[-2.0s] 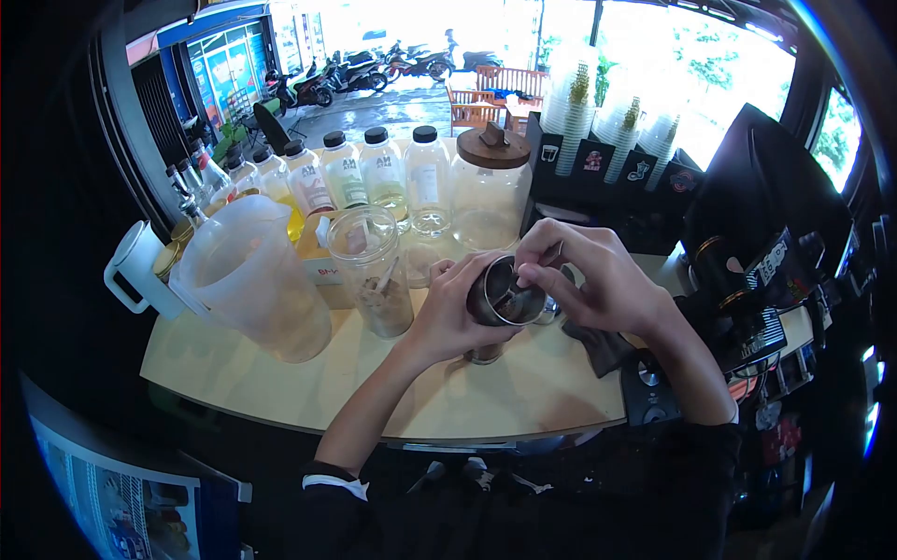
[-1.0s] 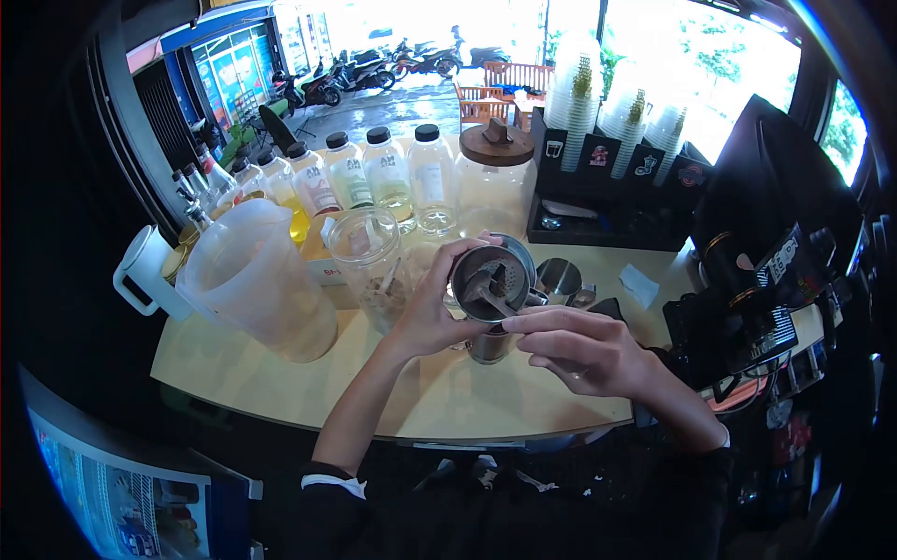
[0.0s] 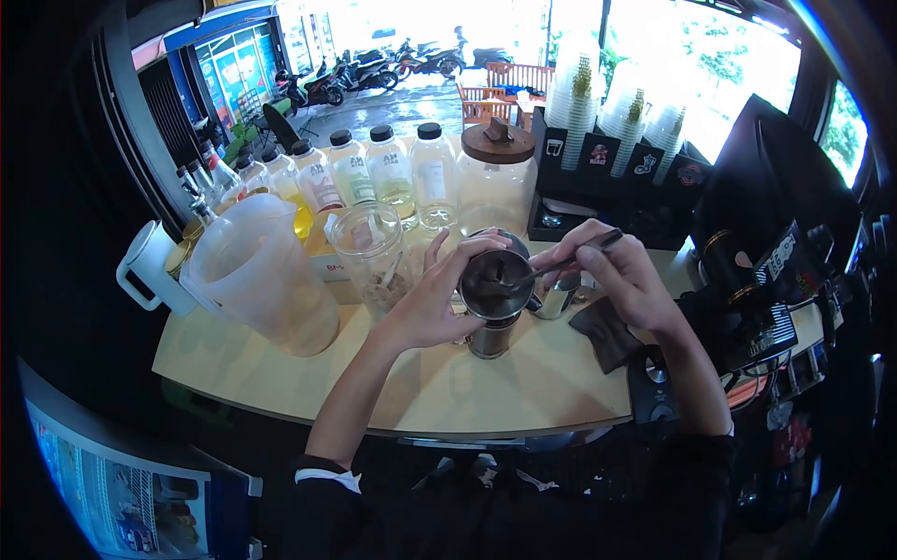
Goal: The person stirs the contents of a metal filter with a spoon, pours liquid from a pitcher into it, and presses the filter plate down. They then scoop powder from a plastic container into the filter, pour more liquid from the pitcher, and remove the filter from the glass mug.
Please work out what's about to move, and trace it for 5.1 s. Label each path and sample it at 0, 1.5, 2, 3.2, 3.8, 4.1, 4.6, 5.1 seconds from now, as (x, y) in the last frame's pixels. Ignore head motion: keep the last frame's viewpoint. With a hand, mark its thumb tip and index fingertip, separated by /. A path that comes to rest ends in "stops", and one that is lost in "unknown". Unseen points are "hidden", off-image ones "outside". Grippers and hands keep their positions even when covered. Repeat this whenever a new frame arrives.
steel coffee filter cup: (496, 281) (500, 276) (484, 268) (504, 282) (500, 285) (506, 286) stops
metal spoon: (544, 270) (538, 266) (607, 257) (542, 347) stops
small steel pitcher: (558, 293) (558, 293) (558, 293) (558, 293) (570, 267) (586, 234) (562, 221) (554, 215)
left hand: (489, 315)/(500, 241) (488, 313)/(501, 234) (493, 298)/(477, 227) (523, 307)/(487, 246) (513, 309)/(482, 248) (520, 309)/(490, 246) (515, 309)/(503, 253) (512, 314)/(506, 254)
right hand: (578, 246)/(555, 261) (551, 241)/(537, 253) (666, 236)/(648, 240) (597, 285)/(598, 276) (593, 251)/(592, 263) (610, 202)/(611, 216) (578, 192)/(577, 193) (570, 200)/(576, 198)

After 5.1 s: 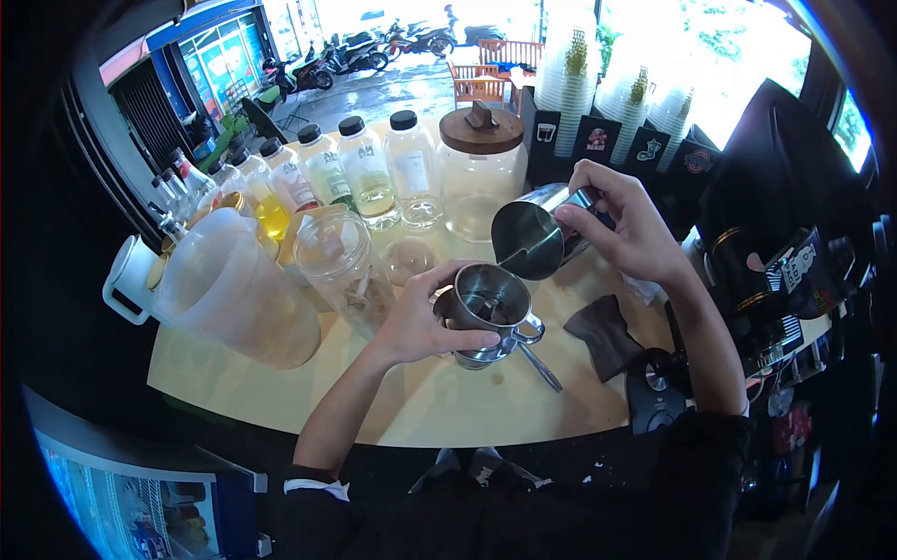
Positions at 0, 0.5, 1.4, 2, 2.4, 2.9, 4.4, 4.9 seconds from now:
steel coffee filter cup: (489, 305) (485, 298) (475, 299) (472, 301) (480, 302) (472, 295) (463, 275) (456, 278)
small steel pitcher: (540, 232) (538, 231) (546, 238) (535, 240) (514, 235) (521, 235) (550, 238) (563, 280)
left hand: (493, 340)/(488, 266) (490, 331)/(484, 258) (485, 334)/(470, 257) (488, 334)/(463, 259) (492, 335)/(467, 258) (491, 329)/(460, 249) (478, 309)/(444, 237) (477, 309)/(436, 236)
right hand: (561, 208)/(569, 204) (553, 211)/(567, 202) (564, 217)/(573, 205) (552, 214)/(573, 211) (523, 208)/(544, 192) (530, 203)/(553, 200) (569, 200)/(588, 203) (586, 246)/(595, 258)

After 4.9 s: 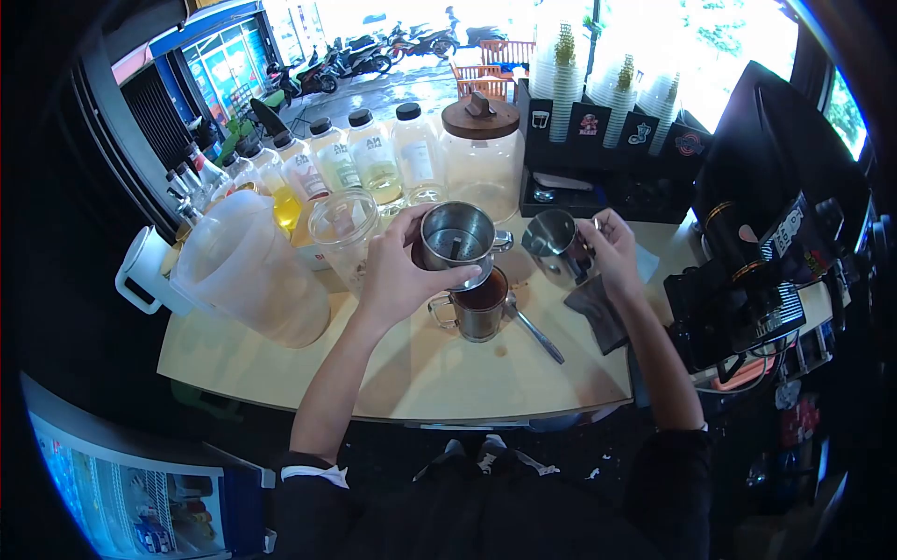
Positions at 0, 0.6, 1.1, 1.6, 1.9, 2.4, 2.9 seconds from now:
steel coffee filter cup: (457, 241) (457, 229) (454, 237) (451, 232) (448, 209) (450, 237) (444, 251)
small steel pitcher: (558, 248) (546, 267) stops
left hand: (477, 268)/(438, 205) (475, 259)/(435, 195) (473, 262)/(431, 204) (471, 256)/(430, 198) (467, 226)/(425, 181) (468, 248)/(426, 219) (464, 263)/(425, 233)
right hand: (579, 218)/(588, 228) (574, 255)/(577, 267) (573, 265)/(574, 279) (573, 266)/(573, 279) (572, 266)/(573, 279) (569, 268)/(572, 281) (565, 270)/(564, 281)

